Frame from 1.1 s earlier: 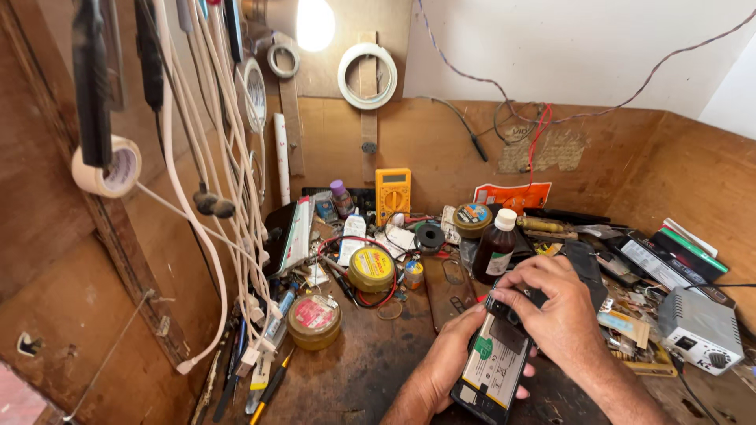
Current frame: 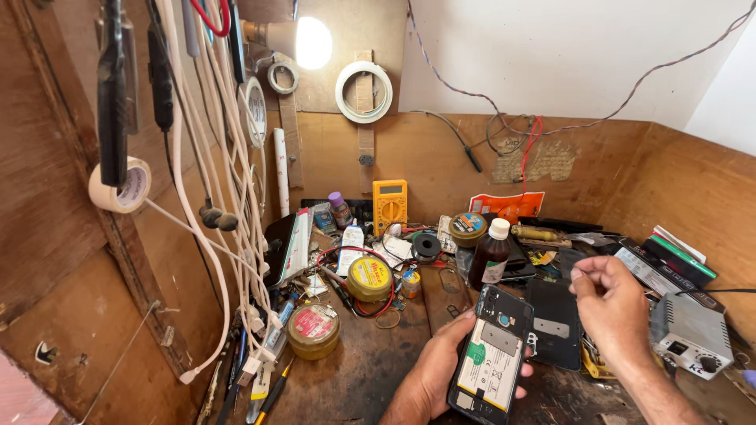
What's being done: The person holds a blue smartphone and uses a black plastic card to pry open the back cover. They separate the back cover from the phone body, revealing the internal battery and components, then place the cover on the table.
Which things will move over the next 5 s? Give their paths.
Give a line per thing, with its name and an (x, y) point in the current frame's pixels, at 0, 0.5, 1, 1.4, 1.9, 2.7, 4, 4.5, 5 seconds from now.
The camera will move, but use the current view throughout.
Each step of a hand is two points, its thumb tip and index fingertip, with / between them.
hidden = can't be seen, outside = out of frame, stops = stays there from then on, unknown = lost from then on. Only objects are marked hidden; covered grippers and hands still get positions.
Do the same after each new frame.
blue smartphone with back cover removed: (491, 354) (491, 353) (474, 344) (461, 330) (460, 327) (461, 332) (458, 326) (472, 319) (469, 311)
left hand: (471, 310)/(515, 319) (463, 306)/(515, 321) (445, 300)/(496, 313) (424, 299)/(451, 296) (457, 328)/(451, 290) (447, 298)/(454, 297) (438, 299)/(445, 293) (433, 290)/(465, 290) (428, 283)/(467, 276)
right hand: (575, 274)/(580, 270) (583, 296)/(590, 291) (559, 308)/(558, 298) (499, 334)/(501, 316) (479, 339)/(480, 315) (480, 341)/(484, 320) (487, 340)/(482, 313) (505, 334)/(491, 313) (455, 361)/(486, 302)

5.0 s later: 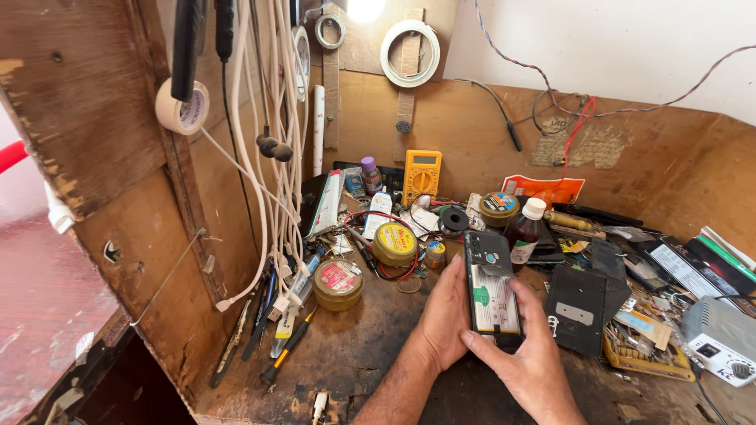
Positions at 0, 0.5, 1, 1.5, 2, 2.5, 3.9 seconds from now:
blue smartphone with back cover removed: (493, 289) (525, 288) (534, 289) (521, 291) (525, 292) (516, 297) (499, 297)
left hand: (455, 256)/(494, 255) (469, 260)/(485, 248) (484, 275)/(492, 263) (493, 283)/(483, 267) (490, 284)/(487, 264) (484, 284)/(476, 261) (472, 280)/(466, 256)
right hand: (472, 335)/(511, 283) (557, 318)/(524, 298) (586, 306)/(522, 288) (564, 315)/(511, 297) (573, 311)/(514, 293) (561, 304)/(505, 295) (537, 304)/(526, 285)

